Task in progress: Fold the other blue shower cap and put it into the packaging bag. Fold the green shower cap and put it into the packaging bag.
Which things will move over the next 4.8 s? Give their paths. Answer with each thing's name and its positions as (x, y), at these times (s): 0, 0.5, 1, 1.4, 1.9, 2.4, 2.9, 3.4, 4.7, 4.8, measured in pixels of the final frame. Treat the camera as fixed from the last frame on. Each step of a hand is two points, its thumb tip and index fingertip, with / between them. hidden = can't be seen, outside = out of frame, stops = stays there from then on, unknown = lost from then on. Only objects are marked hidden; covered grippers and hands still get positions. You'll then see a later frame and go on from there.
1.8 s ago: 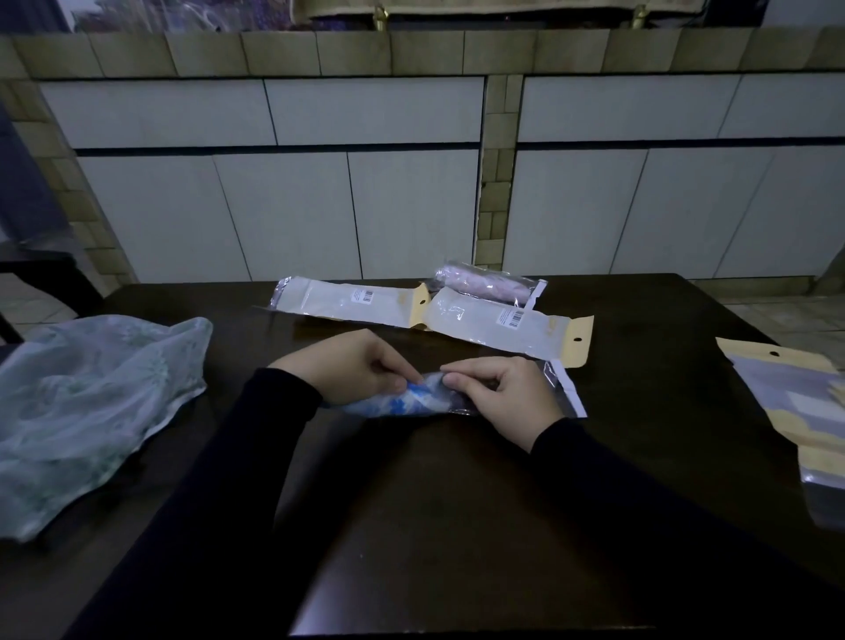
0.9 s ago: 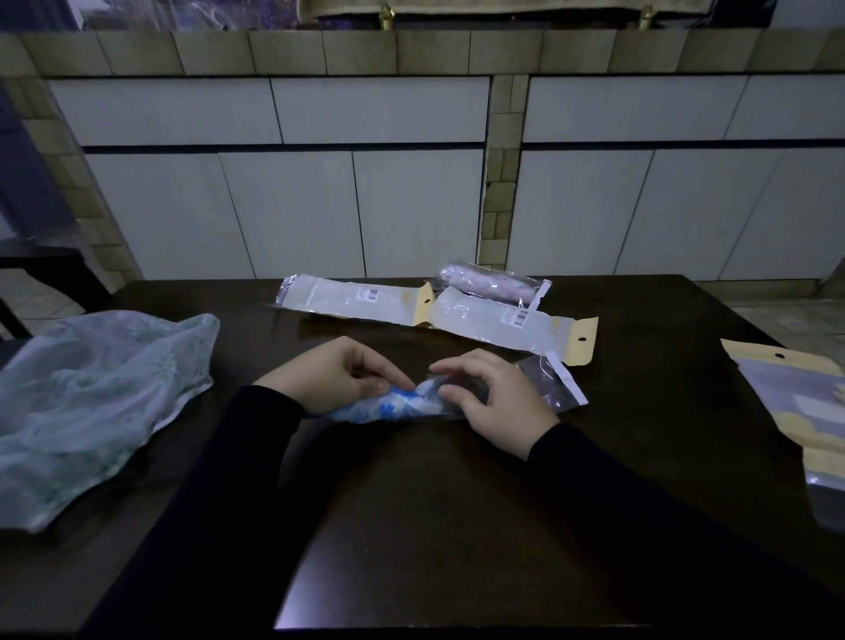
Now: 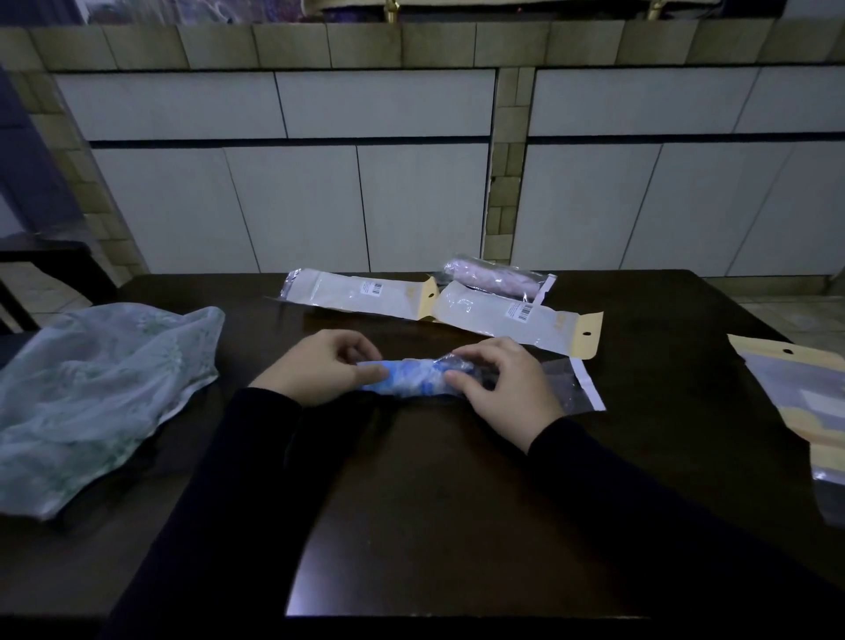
rolled blue shower cap: (412, 377) (420, 366) (436, 373) (429, 362) (364, 328) (346, 317) (378, 328) hidden hidden hidden
clear plastic packaging bag: (557, 383) (464, 370) (437, 371) (426, 360) (360, 327) (341, 316) (385, 329) hidden hidden hidden
green shower cap: (95, 393) (95, 393) (95, 393) (95, 393) (95, 393) (95, 393) (95, 393) (322, 362) (448, 353) (440, 354)
left hand: (390, 373)/(380, 370) (372, 353)/(378, 339) (390, 362)/(411, 359) (334, 363)/(311, 345) (326, 367)/(308, 354) (316, 366)/(305, 352) (185, 388)/(155, 338) (255, 233)/(235, 259) (399, 316)/(397, 287) (385, 316)/(381, 277)
right hand: (448, 370)/(448, 350) (459, 371)/(448, 333) (447, 369)/(437, 338) (441, 361)/(436, 328) (377, 325)/(374, 304) (351, 315)/(353, 284) (223, 350)/(208, 326) (341, 273)/(331, 290) (483, 279)/(478, 292) (486, 282)/(480, 294)

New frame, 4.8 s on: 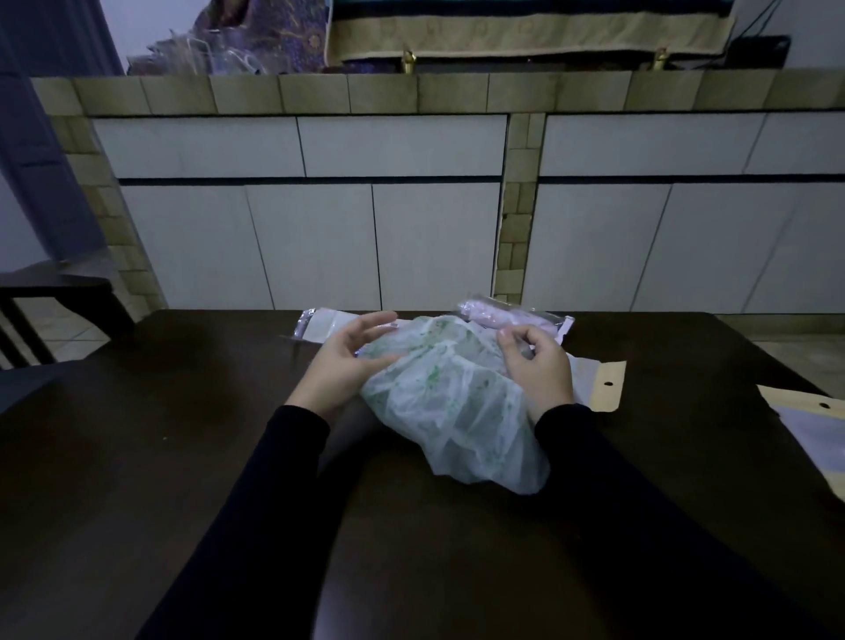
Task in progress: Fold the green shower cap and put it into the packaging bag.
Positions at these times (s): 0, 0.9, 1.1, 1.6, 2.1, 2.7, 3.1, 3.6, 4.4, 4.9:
green shower cap: (456, 400) (455, 429) (455, 428) (446, 432) (454, 443) (446, 454) (451, 462) (439, 440) (426, 440) (425, 439)
left hand: (401, 362)/(398, 322) (390, 373)/(400, 345) (390, 368)/(399, 334) (394, 361)/(385, 371) (426, 365)/(424, 367) (408, 394)/(413, 350) (435, 365)/(418, 385) (398, 347)/(394, 357) (366, 330)/(348, 362) (377, 361)/(354, 384)
right hand: (504, 328)/(497, 339) (467, 355)/(460, 341) (474, 351)/(475, 334) (490, 326)/(502, 363) (439, 363)/(426, 330) (466, 357)/(450, 312) (490, 360)/(486, 360) (481, 339)/(483, 361) (481, 341)/(478, 360) (506, 352)/(492, 352)

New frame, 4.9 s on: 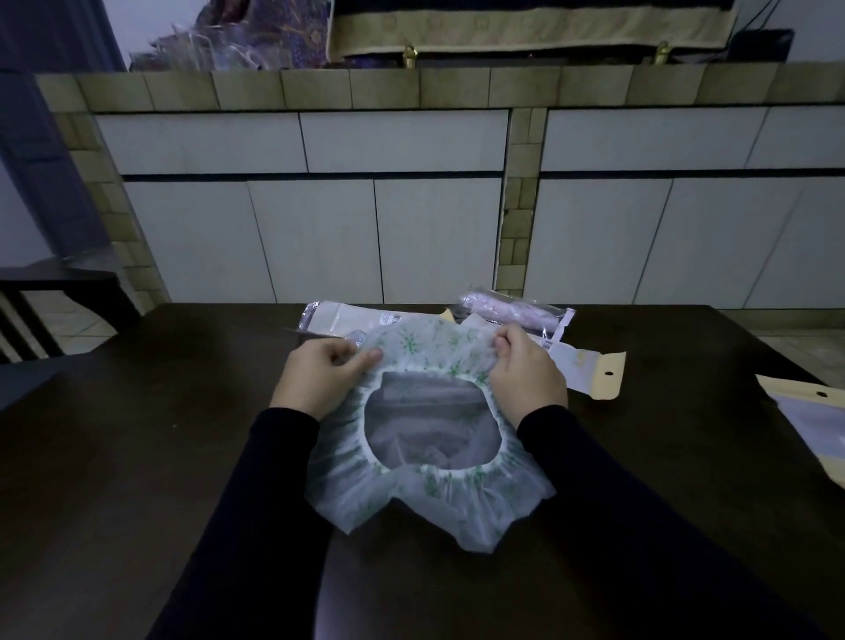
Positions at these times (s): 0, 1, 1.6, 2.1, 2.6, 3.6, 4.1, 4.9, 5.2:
green shower cap: (429, 429) (432, 426) (422, 471) (394, 461) (391, 450) (337, 493) (332, 489) (324, 476) (330, 482)
left hand: (381, 351)/(359, 374) (350, 337)/(354, 358) (431, 334)/(413, 313) (349, 330)/(357, 333) (347, 341)/(344, 349) (325, 406)/(337, 365) (307, 426)/(279, 403) (306, 418)/(279, 394) (352, 490)/(294, 419)
right hand: (508, 342)/(495, 343) (473, 343)/(480, 345) (451, 346)/(441, 346) (446, 345)/(446, 359) (436, 341)/(446, 329) (340, 420)/(331, 377) (319, 458)/(343, 419) (340, 419)/(354, 387) (340, 486)/(359, 426)

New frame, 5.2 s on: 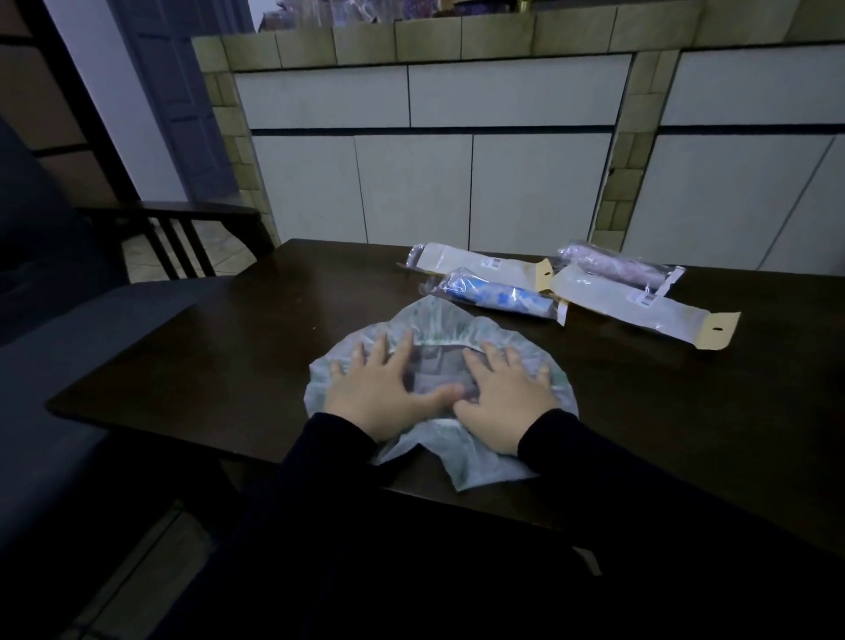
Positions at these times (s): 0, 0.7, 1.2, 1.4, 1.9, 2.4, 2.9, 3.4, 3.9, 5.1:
green shower cap: (440, 383) (445, 397) (442, 399) (438, 398) (433, 375) (424, 373) (419, 350) (444, 341) (445, 348) (438, 336)
left hand: (463, 385)/(412, 330) (428, 367)/(397, 327) (396, 356)/(394, 333) (440, 363)/(402, 342) (420, 380)/(398, 327) (438, 403)/(416, 408) (405, 389)/(399, 404) (377, 343)/(366, 350) (406, 310)/(408, 296) (421, 315)/(430, 306)
right hand: (449, 386)/(463, 345) (437, 350)/(422, 326) (443, 359)/(461, 330) (443, 360)/(437, 322) (454, 365)/(461, 324) (537, 377)/(490, 380) (517, 356)/(507, 367) (530, 308)/(539, 342) (504, 318)/(491, 295) (445, 305)/(453, 286)

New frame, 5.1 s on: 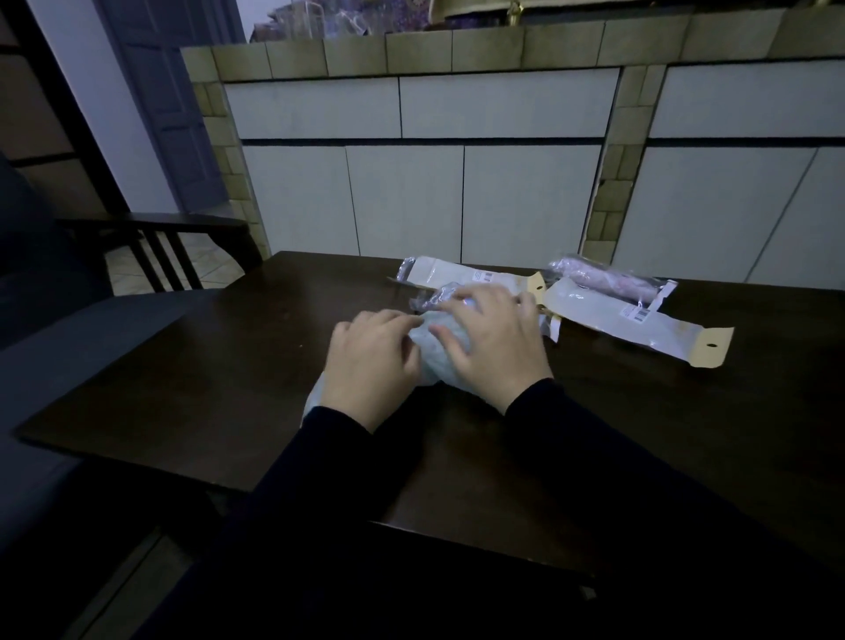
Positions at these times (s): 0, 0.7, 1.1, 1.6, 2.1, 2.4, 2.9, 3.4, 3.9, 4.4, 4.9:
green shower cap: (428, 356) (414, 387) (394, 404) (399, 389) (400, 357) (400, 367) (396, 356) (392, 351) (389, 349) (387, 346) (385, 344)
left hand: (410, 335)/(420, 324) (413, 408)/(400, 362) (368, 379)/(346, 373) (398, 367)/(372, 339) (463, 410)/(446, 390) (447, 463)/(430, 434) (430, 418)/(413, 416) (416, 400)/(409, 399) (437, 429)/(413, 407) (416, 396)/(404, 406) (404, 385)/(404, 386)
right hand: (435, 324)/(443, 304) (434, 401)/(419, 352) (383, 385)/(388, 375) (396, 433)/(396, 370) (438, 440)/(436, 408) (451, 439)/(458, 422) (443, 396)/(450, 408) (433, 376)/(450, 384) (432, 413)/(433, 399) (433, 373)/(447, 385) (430, 362)/(442, 365)

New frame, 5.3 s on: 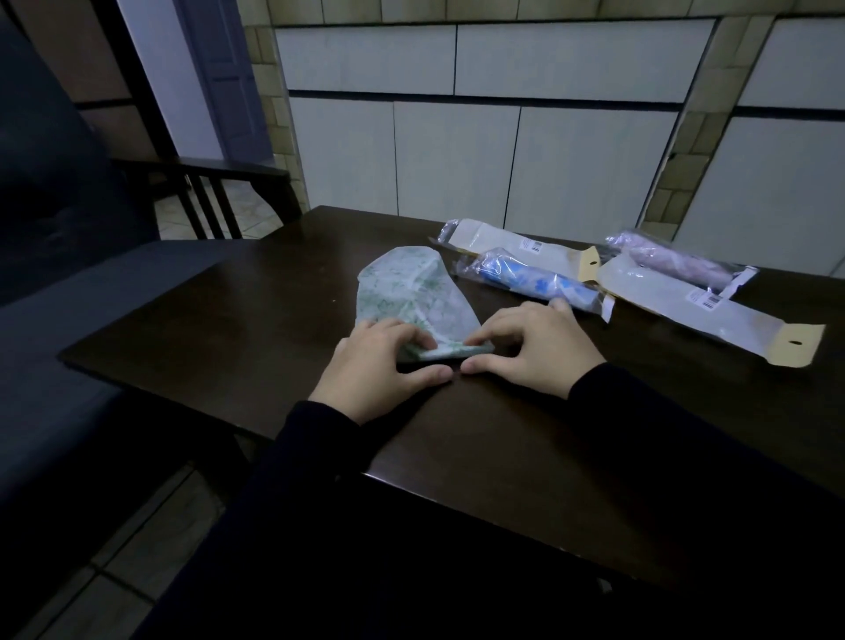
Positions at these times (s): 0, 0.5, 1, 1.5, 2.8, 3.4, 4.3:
left hand: (452, 370)/(434, 349) (427, 343)/(421, 354) (407, 319)/(403, 325) (403, 340)/(415, 337) (394, 344)/(422, 345) (413, 354)/(412, 333) (402, 326)/(409, 328)
right hand: (458, 359)/(463, 340) (464, 328)/(467, 328) (464, 313)/(467, 327) (458, 333)/(453, 333) (450, 333)/(457, 343) (450, 333)/(452, 326) (452, 324)/(461, 329)

